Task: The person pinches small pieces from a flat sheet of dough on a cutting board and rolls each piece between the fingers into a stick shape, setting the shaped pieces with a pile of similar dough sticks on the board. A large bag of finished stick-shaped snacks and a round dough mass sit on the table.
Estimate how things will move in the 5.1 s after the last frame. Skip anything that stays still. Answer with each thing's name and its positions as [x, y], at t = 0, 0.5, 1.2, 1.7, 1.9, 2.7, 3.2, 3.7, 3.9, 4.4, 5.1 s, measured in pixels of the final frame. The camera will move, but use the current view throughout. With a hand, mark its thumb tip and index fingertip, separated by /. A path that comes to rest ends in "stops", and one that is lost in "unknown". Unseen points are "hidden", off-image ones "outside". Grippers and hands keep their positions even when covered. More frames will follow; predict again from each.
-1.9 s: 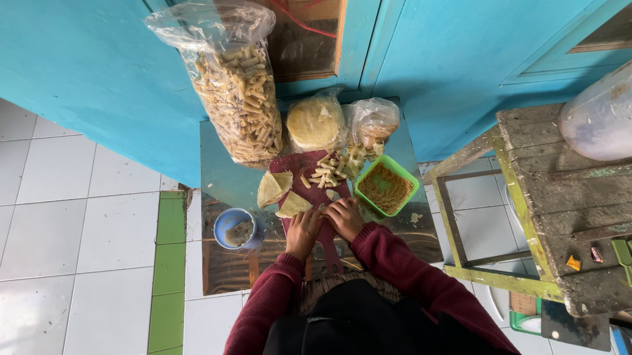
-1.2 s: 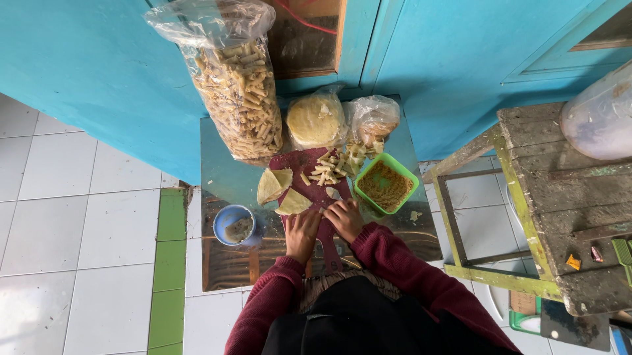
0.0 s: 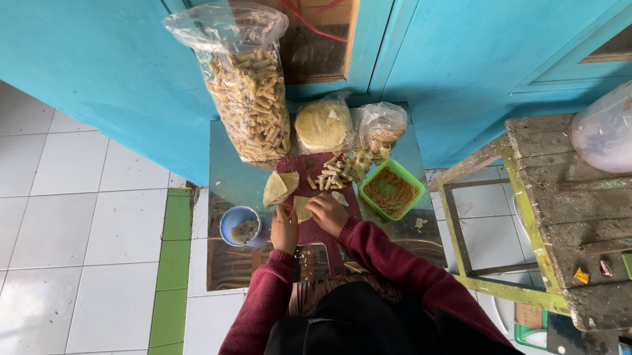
thin dough wrapper: hidden hidden [309, 199] [334, 213] [329, 219] stops
small whitish paste pouch: [340, 198] [340, 198] [340, 198] [340, 198] [340, 198] [340, 201] [331, 203] [327, 209] [327, 204] [334, 200] [340, 198]
left hand: [294, 209]/[289, 208] [293, 217]/[290, 213] [292, 215]/[284, 210] [293, 220]/[287, 205] [305, 221]/[304, 207] [324, 235]/[327, 225] stops
right hand: [308, 210]/[304, 206] [300, 219]/[303, 215] [310, 193]/[312, 194] [332, 212]/[336, 209] [334, 211]/[336, 211] [345, 198]/[347, 196] [338, 204]/[340, 202] [337, 210]/[333, 209] [338, 207]/[335, 206] [342, 201]/[342, 199] [382, 188]/[387, 182]

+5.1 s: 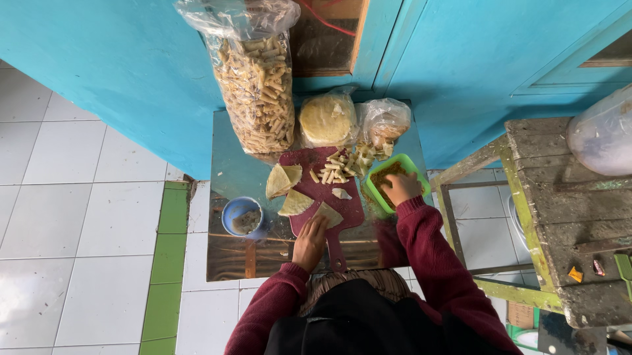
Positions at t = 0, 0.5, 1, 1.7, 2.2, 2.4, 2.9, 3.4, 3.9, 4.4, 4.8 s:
left hand: [320, 234]/[325, 217] [315, 228]/[318, 219] [319, 225]/[311, 219] [324, 222]/[310, 214] [318, 221]/[312, 216] [322, 222]/[317, 217] [326, 221]/[320, 215] [324, 222]/[318, 216] [317, 232]/[321, 222] [319, 219]/[316, 216] [318, 225]/[318, 219]
right hand: [382, 186]/[387, 180] [384, 184]/[385, 182] [342, 197]/[345, 199] [323, 217]/[321, 214] [325, 214]/[326, 210] [337, 215]/[342, 210] [332, 219]/[334, 210] [330, 222]/[323, 217] [327, 232]/[326, 221] [325, 218]/[327, 214] [325, 221]/[327, 218]

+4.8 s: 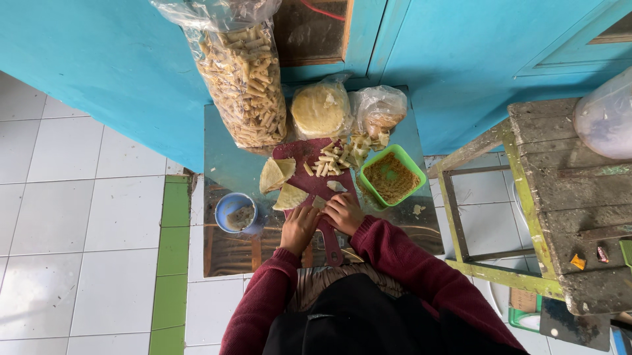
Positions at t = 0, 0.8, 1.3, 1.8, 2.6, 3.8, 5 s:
stack of triangular dough sheets: [289, 197] [289, 197] [289, 197] [289, 197] [304, 197] [306, 196] [295, 201]
thin dough wrapper: hidden hidden hidden hidden hidden [334, 184] [332, 208]
left hand: [316, 217]/[316, 210] [315, 214]/[317, 203] [317, 216]/[317, 204] [310, 220]/[317, 199] [298, 195]/[299, 192] [290, 197]/[296, 192] [328, 224]/[332, 210]
right hand: [324, 212]/[325, 209] [326, 208]/[324, 203] [327, 211]/[324, 206] [333, 212]/[322, 203] [306, 182]/[302, 178] [351, 175]/[348, 175] [341, 198]/[340, 199]

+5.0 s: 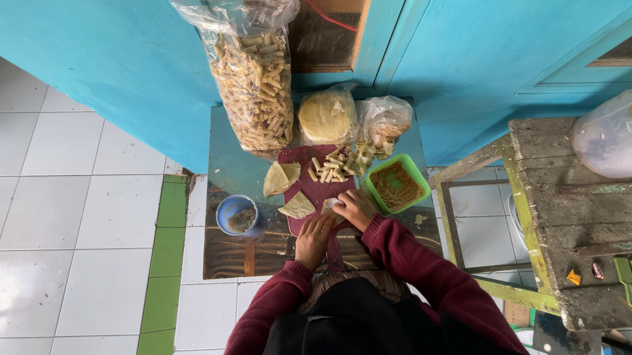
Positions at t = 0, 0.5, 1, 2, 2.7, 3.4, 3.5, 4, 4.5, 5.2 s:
left hand: [328, 230]/[332, 217] [327, 232]/[331, 219] [321, 224]/[315, 218] [315, 221]/[311, 217] [324, 220]/[320, 214] [323, 229]/[319, 219] [322, 233]/[319, 222] [324, 221]/[319, 215] [322, 224]/[324, 218] [319, 219]/[322, 211]
right hand: [341, 205]/[340, 206] [344, 190]/[348, 192] [375, 183]/[378, 178] [327, 219]/[326, 216] [336, 216]/[340, 213] [332, 223]/[327, 218] [331, 225]/[327, 219] [328, 216]/[328, 212] [328, 221]/[330, 215] [328, 215]/[328, 209]

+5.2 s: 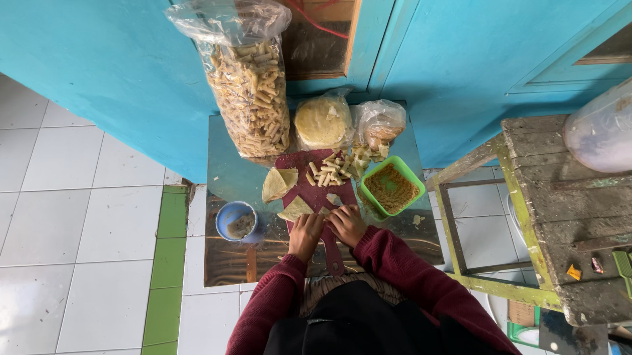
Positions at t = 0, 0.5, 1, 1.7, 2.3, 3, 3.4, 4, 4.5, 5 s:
stack of triangular dough sheets: [295, 209] [295, 209] [295, 209] [305, 209] [315, 202] [298, 203] stops
left hand: [319, 224]/[321, 215] [315, 224]/[321, 210] [298, 217]/[303, 195] [297, 206]/[302, 201] [305, 209]/[302, 205] [286, 206]/[283, 201] [322, 222]/[315, 221] [321, 218]/[320, 209] [322, 233]/[326, 218] [323, 232]/[326, 218]
right hand: [327, 219]/[327, 214] [329, 213]/[324, 208] [325, 206]/[319, 196] [310, 210]/[308, 204] [327, 192]/[325, 193] [319, 227]/[322, 221] [336, 202]/[342, 198] [342, 206]/[342, 204] stops

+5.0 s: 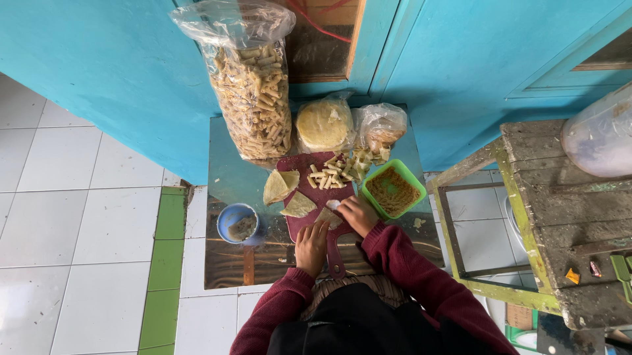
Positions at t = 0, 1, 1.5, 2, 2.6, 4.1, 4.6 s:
left hand: [323, 235]/[326, 221] [319, 237]/[324, 221] [314, 228]/[307, 224] [316, 226]/[310, 219] [321, 230]/[310, 220] [317, 222]/[314, 217] [319, 222]/[318, 219]
right hand: [339, 207]/[338, 205] [378, 196]/[381, 191] [381, 186]/[382, 188] [382, 187]/[382, 190] [319, 221]/[320, 218] [325, 217]/[323, 215] [331, 219]/[338, 216]

